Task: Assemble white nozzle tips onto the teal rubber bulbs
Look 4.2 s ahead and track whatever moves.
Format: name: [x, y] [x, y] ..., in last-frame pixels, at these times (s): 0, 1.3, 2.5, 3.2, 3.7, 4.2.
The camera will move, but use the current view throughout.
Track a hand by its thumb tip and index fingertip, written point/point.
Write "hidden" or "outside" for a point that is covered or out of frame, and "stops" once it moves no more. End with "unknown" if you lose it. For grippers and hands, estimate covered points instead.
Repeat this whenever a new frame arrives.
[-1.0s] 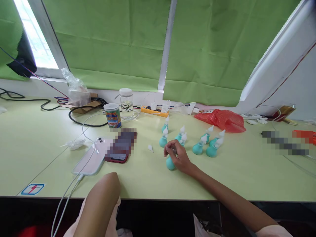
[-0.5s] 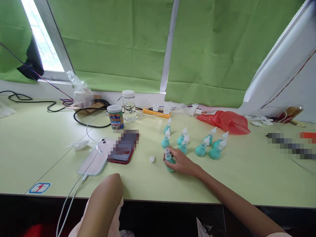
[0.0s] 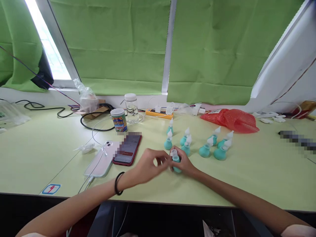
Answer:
clear plastic nozzle collar: [174, 155] [175, 152] [168, 166] [170, 160] stops
left hand: [166, 163]/[166, 166] [171, 157]/[172, 157] [160, 149]/[161, 151] [175, 166]/[171, 158] [173, 159]/[166, 163] [170, 153]/[164, 163]
right hand: [168, 161]/[170, 157] [170, 163]/[172, 159] [166, 168]/[161, 160] [173, 163]/[169, 158] [168, 163]/[170, 167] [164, 165]/[167, 166]

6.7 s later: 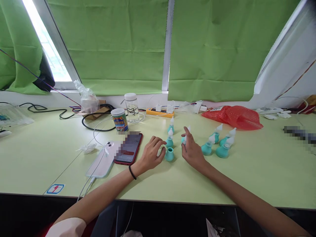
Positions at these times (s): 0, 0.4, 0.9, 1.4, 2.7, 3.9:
teal rubber bulb: [185, 153] [184, 155] [179, 167] [185, 160] [180, 164] [183, 151]
white nozzle tip: hidden [176, 146] [170, 162] [152, 135] [154, 143] [154, 143]
clear plastic nozzle collar: [183, 147] [180, 150] [175, 164] [179, 158] [175, 149] [174, 143]
left hand: [165, 149]/[168, 146] [167, 152]/[168, 147] [171, 155]/[164, 165] [156, 134]/[154, 136] [172, 152]/[175, 153] [161, 148]/[160, 149]
right hand: [184, 144]/[185, 128] [177, 152]/[176, 141] [173, 163]/[169, 163] [175, 158]/[172, 150] [177, 156]/[174, 153] [176, 151]/[176, 144]

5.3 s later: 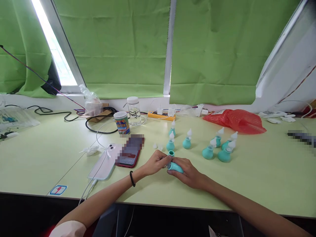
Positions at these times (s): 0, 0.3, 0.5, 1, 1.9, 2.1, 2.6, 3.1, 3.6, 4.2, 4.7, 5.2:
teal rubber bulb: [176, 168] [177, 170] [189, 157] [180, 148] stops
teal rubber bulb: [187, 143] [187, 143] [187, 143] [187, 143] [187, 143] [187, 141] [183, 163] [180, 166] [180, 168] [178, 168] [180, 168] [184, 164]
white nozzle tip: [190, 132] [190, 132] [190, 132] [190, 132] [191, 132] [195, 131] [170, 159] [165, 156] stops
clear plastic nozzle collar: [168, 165] [162, 155] [158, 146] [161, 149] [162, 152] [162, 152] hidden hidden hidden hidden hidden hidden
clear plastic nozzle collar: [189, 137] [189, 137] [189, 137] [189, 137] hidden hidden [176, 162] [173, 162] [171, 166] [169, 166] [171, 164] [176, 156]
left hand: [173, 157]/[162, 166] [167, 148]/[159, 160] [159, 140]/[155, 150] [166, 153]/[164, 148] [164, 157]/[165, 149] [162, 157]/[166, 149] [162, 154]/[164, 155] [165, 145]/[160, 159] [166, 152]/[163, 153] [161, 168]/[153, 168] [163, 176]/[157, 172] [173, 175]/[166, 171]
right hand: [169, 172]/[166, 167] [171, 172]/[169, 168] [183, 159]/[181, 155] [178, 149]/[177, 145] [179, 145]/[185, 134] [180, 144]/[188, 131] [179, 168]/[172, 168] [177, 170]/[168, 170] [172, 175]/[167, 174] [175, 174]/[167, 174] [175, 172]/[168, 170] [178, 166]/[171, 162]

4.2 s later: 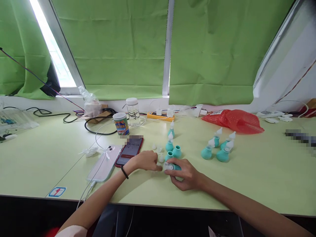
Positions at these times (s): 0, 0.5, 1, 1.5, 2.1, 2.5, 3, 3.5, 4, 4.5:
teal rubber bulb: [177, 169] [178, 168] [182, 164] [186, 162] [186, 162] [187, 160] [185, 161] [180, 167] [178, 169] [176, 172]
clear plastic nozzle collar: [168, 167] [170, 164] [174, 157] [177, 152] [177, 152] [180, 149] [177, 152] [168, 161] [168, 165] [166, 160]
left hand: [160, 168]/[152, 169] [163, 176]/[156, 173] [172, 175]/[165, 171] [177, 175]/[175, 167] [174, 174]/[171, 167] [172, 167]/[169, 160] [164, 151]/[163, 147] [174, 165]/[166, 162] [173, 165]/[166, 169] [166, 152]/[161, 163]
right hand: [174, 175]/[166, 174] [174, 172]/[167, 171] [177, 166]/[169, 162] [180, 161]/[173, 159] [180, 161]/[172, 158] [181, 158]/[175, 155] [178, 159]/[171, 157] [173, 168]/[171, 160] [170, 169]/[172, 170] [169, 172]/[171, 170]

